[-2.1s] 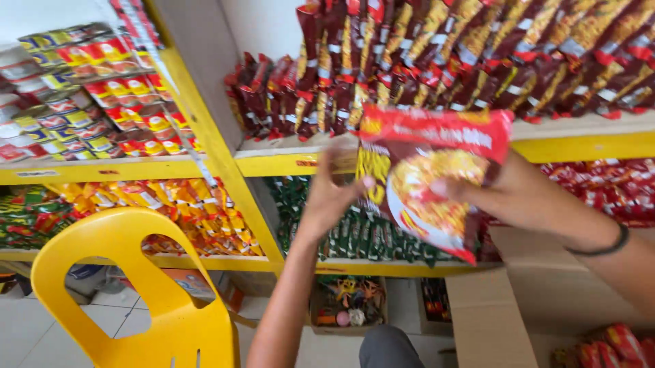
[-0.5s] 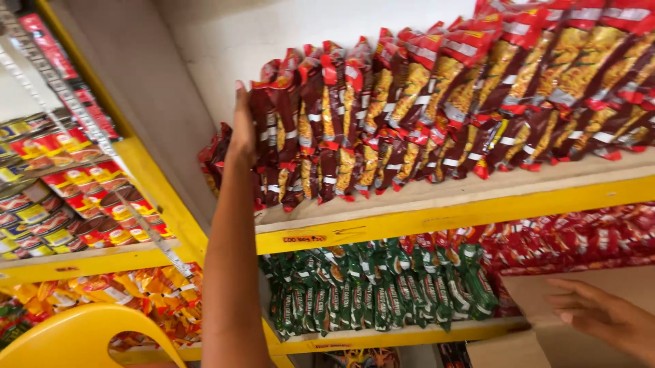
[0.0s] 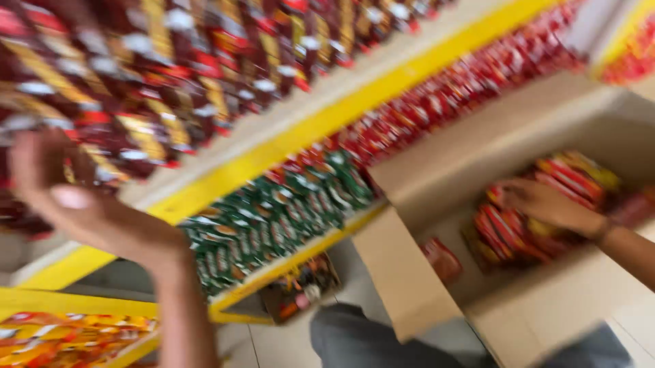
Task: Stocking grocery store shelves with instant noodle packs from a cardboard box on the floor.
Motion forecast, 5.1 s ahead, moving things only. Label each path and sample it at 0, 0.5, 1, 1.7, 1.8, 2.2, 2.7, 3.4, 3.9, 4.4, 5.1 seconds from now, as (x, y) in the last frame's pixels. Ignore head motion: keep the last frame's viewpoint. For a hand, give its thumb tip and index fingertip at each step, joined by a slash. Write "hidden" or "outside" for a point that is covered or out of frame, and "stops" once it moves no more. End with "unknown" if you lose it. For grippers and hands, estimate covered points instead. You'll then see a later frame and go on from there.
red and maroon Xtra Big noodle pack: hidden (504, 214) (497, 205) (481, 208) (487, 205) (499, 181) (479, 183) (468, 177) (479, 162) (480, 176) (321, 198)
left hand: (74, 189)/(57, 142) (492, 174)/(489, 168) (468, 188)/(457, 187) (463, 190)/(450, 187) (463, 189)/(450, 185) (451, 171)/(442, 164) (427, 175)/(429, 178) (415, 179)/(422, 177) (428, 180)/(432, 186) (450, 185)/(447, 179) (340, 212)/(299, 191)
right hand: (506, 204)/(499, 191) (538, 187)/(531, 177) (494, 194)/(501, 194) (482, 215)/(481, 214) (486, 208)/(476, 205) (509, 169)/(492, 150) (498, 156)/(488, 156) (485, 171)/(472, 177) (504, 155)/(487, 160) (503, 164)/(489, 166) (352, 210)/(359, 177)

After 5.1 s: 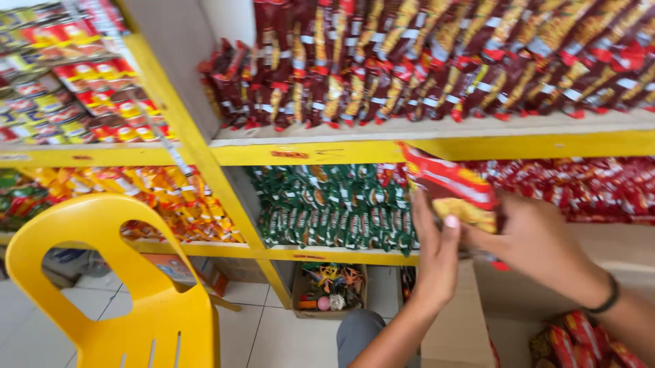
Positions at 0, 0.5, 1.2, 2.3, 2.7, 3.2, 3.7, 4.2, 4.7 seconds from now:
red and maroon Xtra Big noodle pack: (453, 198) (199, 32) (238, 20) (262, 44) (325, 45) hidden hidden hidden hidden
left hand: (459, 221)/(424, 191) (223, 67)/(187, 42) (247, 15)/(241, 12) outside/(270, 0) (350, 64)/(359, 29) (611, 290)/(612, 284) (594, 304)/(585, 295) (586, 305)/(575, 295) (572, 308)/(561, 298)
right hand: (463, 229)/(482, 209) (223, 84)/(230, 56) (242, 177)/(240, 118) (573, 327)/(568, 296) (579, 360)/(577, 341) outside/(654, 356) (617, 326)/(614, 326) (572, 330)/(572, 329) (563, 357)/(569, 357)

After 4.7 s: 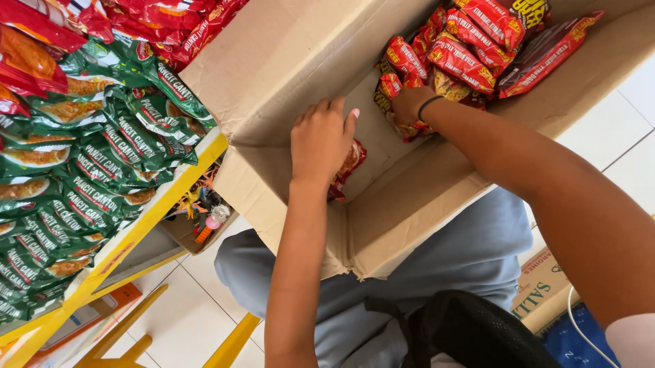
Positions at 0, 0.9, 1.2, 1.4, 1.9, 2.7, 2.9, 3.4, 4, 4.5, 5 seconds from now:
red and maroon Xtra Big noodle pack: (399, 105) (396, 111) (385, 118) (383, 119) (377, 104) (417, 73) (415, 74) (393, 116) (400, 127) (379, 109) (360, 96)
left hand: (355, 113)/(341, 107) (347, 117)/(335, 109) (329, 95)/(322, 79) (295, 83)/(299, 60) (317, 100)/(316, 79) (352, 123)/(350, 120) (329, 119)/(332, 121) (312, 111)/(310, 98) (375, 140)/(368, 117) (357, 129)/(351, 112) (337, 122)/(326, 104)
right hand: (395, 122)/(401, 113) (395, 100)/(396, 99) (392, 94)/(402, 91) (416, 83)/(406, 82) (407, 79)/(393, 70) (457, 48)/(435, 43) (463, 47)/(442, 42) (431, 83)/(412, 79) (486, 49)/(452, 43) (504, 28)/(498, 30) (507, 32)/(502, 33)

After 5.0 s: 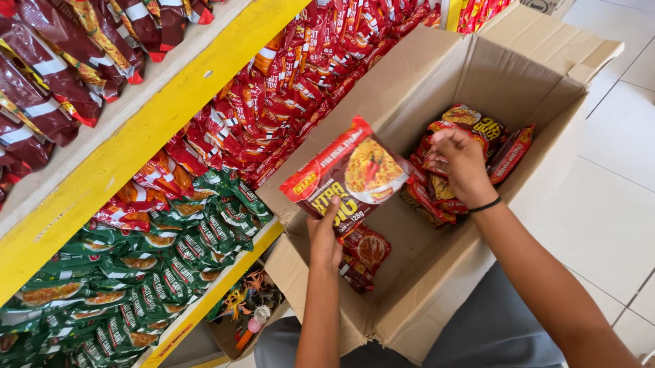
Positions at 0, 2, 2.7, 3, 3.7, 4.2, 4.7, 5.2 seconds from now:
red and maroon Xtra Big noodle pack: (346, 180) (326, 202) outside outside outside outside hidden hidden
left hand: (336, 198)/(330, 190) (249, 222)/(279, 201) outside unknown

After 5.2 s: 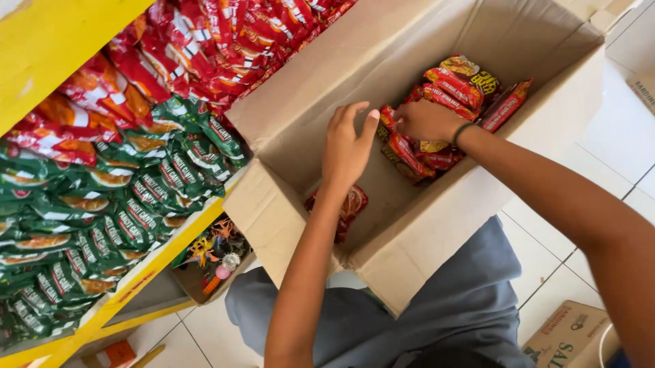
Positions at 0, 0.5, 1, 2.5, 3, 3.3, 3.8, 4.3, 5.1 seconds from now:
red and maroon Xtra Big noodle pack: (405, 158) (414, 148) (411, 147) (355, 96) (396, 85) (401, 92) (369, 108) (356, 131) hidden
left hand: (374, 113)/(363, 105) (369, 125)/(358, 119) (367, 128)/(355, 122) (322, 117)/(322, 107) (362, 127)/(351, 129) (363, 125)/(358, 106) (327, 109)/(333, 113) (285, 145)/(312, 142) unknown
right hand: (398, 130)/(396, 123) (395, 159)/(392, 143) (398, 152)/(396, 140) (398, 59)/(386, 64) (433, 34)/(436, 40) (418, 43)/(422, 45) (407, 81)/(390, 85) (385, 116)/(374, 115) unknown

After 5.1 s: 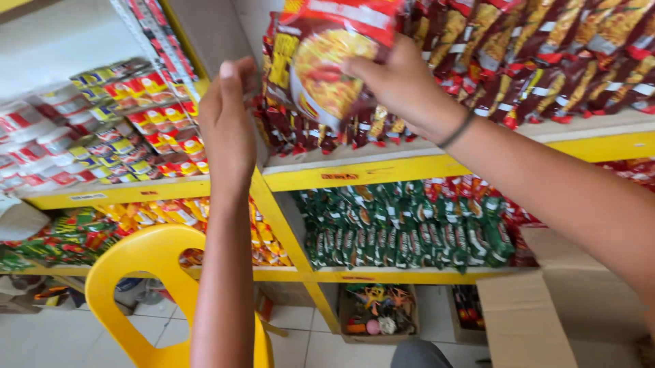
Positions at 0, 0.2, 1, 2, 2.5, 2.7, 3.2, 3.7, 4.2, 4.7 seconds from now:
red and maroon Xtra Big noodle pack: (325, 56) (253, 44) (259, 51) (257, 72) (244, 88) (249, 80) (261, 66) hidden hidden hidden
left hand: (227, 67)/(249, 62) (205, 9)/(232, 18) (243, 32)/(274, 37) (259, 67)/(249, 61) (251, 99)/(238, 87) (254, 99)/(247, 87) (257, 77)/(243, 48) (494, 243)/(489, 215) outside/(638, 356) (630, 351)/(630, 339)
right hand: (347, 67)/(347, 45) (258, 44)/(273, 25) (264, 129)/(264, 74) (505, 248)/(500, 203) (222, 64)/(234, 46) (237, 73)/(253, 64) (279, 74)/(271, 54) (578, 270)/(566, 260) outside outside

